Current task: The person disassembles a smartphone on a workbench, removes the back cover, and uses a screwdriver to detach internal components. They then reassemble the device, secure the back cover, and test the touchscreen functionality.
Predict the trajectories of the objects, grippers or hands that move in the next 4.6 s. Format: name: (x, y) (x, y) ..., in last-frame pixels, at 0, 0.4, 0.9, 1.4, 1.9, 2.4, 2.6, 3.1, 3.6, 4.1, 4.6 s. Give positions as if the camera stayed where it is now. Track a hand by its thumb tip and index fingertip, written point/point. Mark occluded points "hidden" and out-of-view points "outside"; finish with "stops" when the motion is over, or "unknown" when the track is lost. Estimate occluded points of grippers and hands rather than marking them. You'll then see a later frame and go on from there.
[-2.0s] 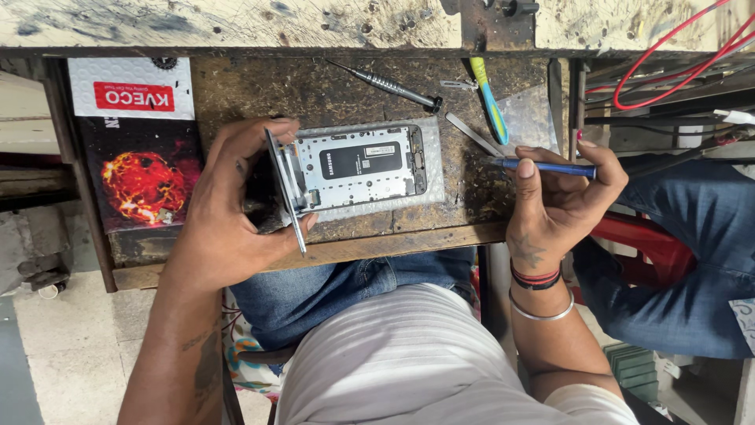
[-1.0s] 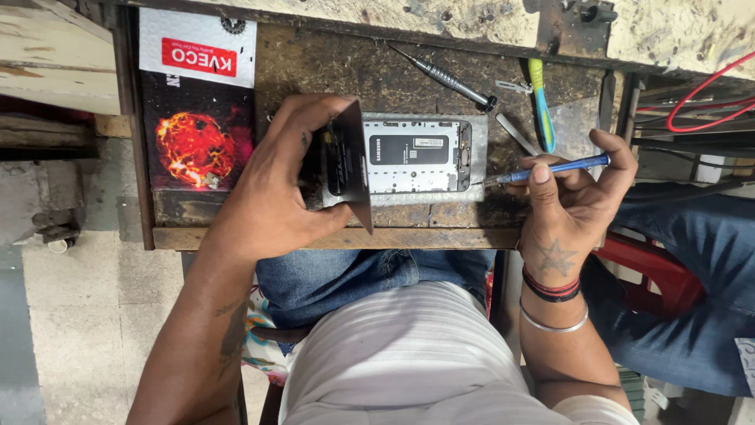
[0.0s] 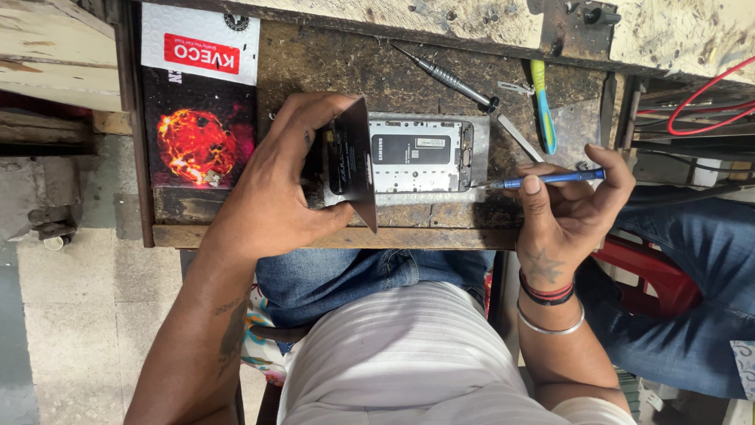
black HIKO phone display panel: (353, 162) (352, 161) (352, 160) (353, 161) (345, 173) (352, 172) (350, 172) (354, 171) (352, 170) (341, 173) (340, 176)
blue precision screwdriver: (547, 178) (536, 202) (527, 201) (518, 199) (513, 196) (496, 199) (501, 196) (495, 200) (520, 204) (608, 199) (605, 189)
left hand: (354, 200)/(346, 100) (355, 203)/(344, 100) (356, 200)/(347, 102) (353, 206)/(346, 102) (350, 206)/(350, 114) (349, 204)/(349, 108) (349, 202)/(348, 110) (351, 202)/(348, 113) (348, 205)/(341, 113) (347, 205)/(337, 107) (349, 204)/(333, 111)
right hand: (531, 176)/(589, 160) (513, 201)/(576, 193) (500, 204)/(502, 202) (489, 192)/(528, 175) (494, 197)/(534, 166) (486, 194)/(514, 172) (482, 193)/(519, 164) (482, 200)/(510, 177) (498, 199)/(551, 173) (588, 191)/(664, 188) (586, 180)/(648, 182)

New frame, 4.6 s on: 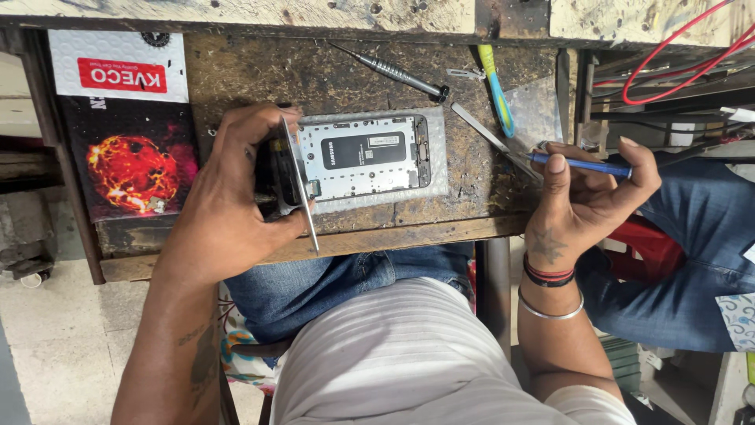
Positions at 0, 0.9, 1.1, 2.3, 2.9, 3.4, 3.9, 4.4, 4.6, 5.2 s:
black HIKO phone display panel: (297, 181) (302, 173) (307, 172) (314, 169) (318, 170) (316, 166) (364, 159) (343, 157) stops
blue precision screwdriver: (576, 163) (531, 109) (514, 99) (474, 80) (471, 86) (480, 90) (511, 107) (475, 107) (468, 107) (447, 113)
left hand: (314, 209)/(277, 113) (319, 208)/(282, 111) (315, 206)/(283, 111) (315, 207)/(284, 110) (315, 207)/(286, 108) (319, 204)/(285, 106) (344, 213)/(322, 104) (347, 215)/(306, 103) stops
right hand: (556, 156)/(618, 151) (509, 112)/(589, 80) (494, 102)/(568, 68) (449, 84)/(509, 37) (448, 90)/(505, 42) (458, 92)/(521, 52) (493, 106)/(558, 73) (451, 112)/(505, 78) (446, 112)/(499, 78) (431, 113)/(457, 86)

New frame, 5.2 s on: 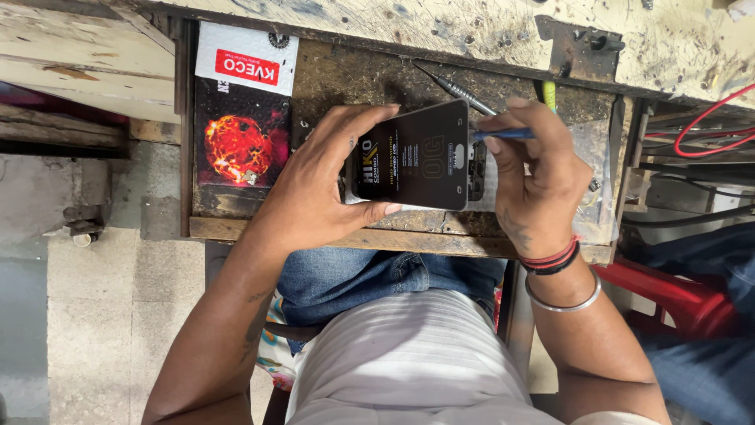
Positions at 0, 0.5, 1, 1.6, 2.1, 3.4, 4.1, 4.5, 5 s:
black HIKO phone display panel: (413, 157) (411, 156) (409, 155) (408, 153) (414, 153) (450, 172) (444, 166) stops
blue precision screwdriver: (507, 133) (497, 128) (507, 125) (492, 118) (492, 123) (650, 233) (641, 197) (617, 194) (562, 218)
left hand: (401, 213)/(387, 107) (402, 216)/(385, 106) (400, 214)/(386, 108) (398, 211)/(385, 107) (397, 212)/(387, 108) (423, 212)/(438, 120) (485, 227)/(489, 176) (514, 242)/(528, 208) (511, 254)/(529, 222)
right hand: (492, 133)/(522, 110) (481, 132)/(502, 95) (477, 121)/(505, 79) (478, 122)/(491, 85) (474, 122)/(490, 86) (644, 231)/(701, 229) (620, 194)/(631, 189) (584, 192)/(607, 181) (556, 217)/(558, 204)

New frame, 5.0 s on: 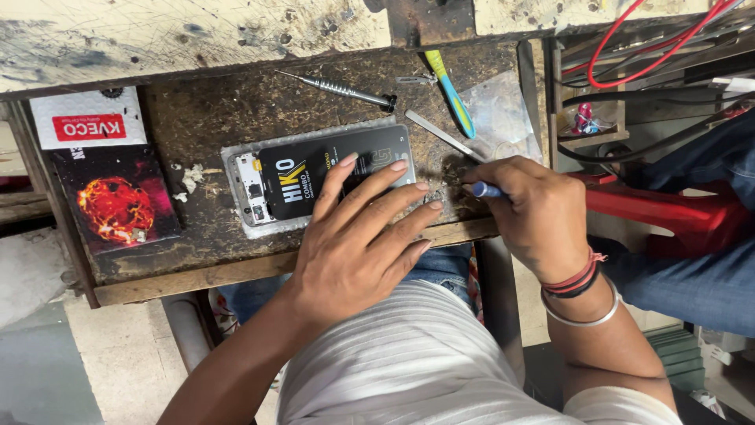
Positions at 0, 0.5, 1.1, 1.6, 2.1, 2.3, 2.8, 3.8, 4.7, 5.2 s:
blue precision screwdriver: (485, 190) (504, 178) outside outside outside outside (321, 111) (305, 135) (262, 152) (281, 181)
left hand: (425, 247)/(433, 210) (322, 235)/(306, 205) (261, 172)/(228, 135) (253, 180)/(221, 135) (251, 179)/(220, 135) (251, 179)/(220, 135) (267, 182)/(243, 152) (261, 170)/(243, 165) (247, 159)/(223, 126) (249, 158)/(231, 128)
right hand: (481, 190)/(476, 176) (494, 172)/(486, 160) (325, 8)/outside outside outside outside (313, 102)/(323, 102) (286, 139)/(309, 131) (259, 162)/(255, 96) (279, 193)/(268, 143)

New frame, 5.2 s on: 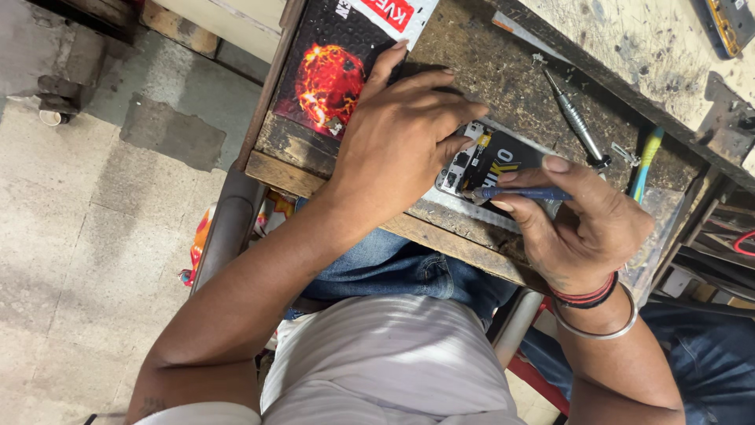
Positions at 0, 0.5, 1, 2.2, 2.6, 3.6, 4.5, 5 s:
blue precision screwdriver: (523, 192) hidden hidden hidden (708, 169) (739, 105) (571, 159) (575, 156)
left hand: (469, 143)/(479, 110) (468, 139)/(482, 107) (466, 140)/(480, 108) (453, 146)/(474, 119) (454, 144)/(472, 117) (454, 144)/(471, 117) (479, 148)/(479, 131) (475, 147)/(468, 136)
right hand: (500, 197)/(552, 159) (498, 204)/(505, 194) (489, 213)/(504, 190) (459, 214)/(477, 191) (659, 165)/(750, 167) (736, 95)/outside (566, 159)/(626, 163) (570, 152)/(630, 159)

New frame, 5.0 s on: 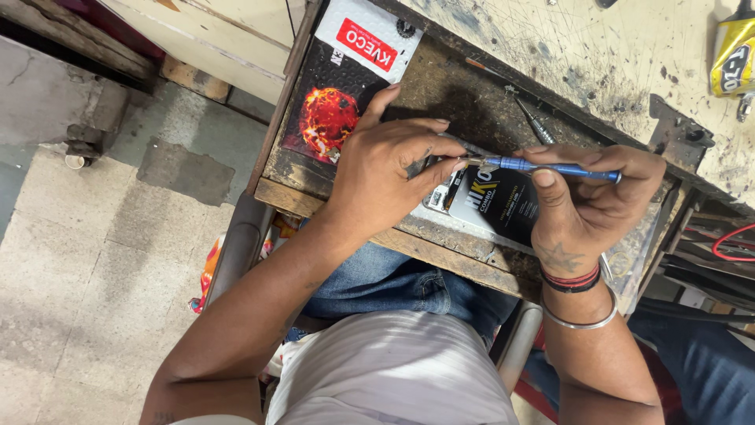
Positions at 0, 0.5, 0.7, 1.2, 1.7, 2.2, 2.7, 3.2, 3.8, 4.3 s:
blue precision screwdriver: (549, 169) (553, 167) (553, 167) (548, 165) (541, 157) (518, 145) (499, 137) (495, 137) stops
left hand: (461, 164)/(453, 155) (461, 164)/(452, 157) (461, 164)/(452, 158) (464, 167)/(456, 153) (452, 143)/(449, 132) (447, 139)/(447, 129) (443, 134)/(438, 125) (434, 122)/(419, 120) (436, 124)/(426, 117) (436, 130)/(423, 119)
right hand: (543, 165)/(596, 169) (551, 161)/(603, 167) (551, 165)/(603, 168) (545, 163)/(597, 167) (528, 154)/(587, 145) (501, 133)/(551, 122) (480, 134)/(513, 93) (472, 137)/(503, 93) (467, 134)/(494, 91) (468, 140)/(495, 96)

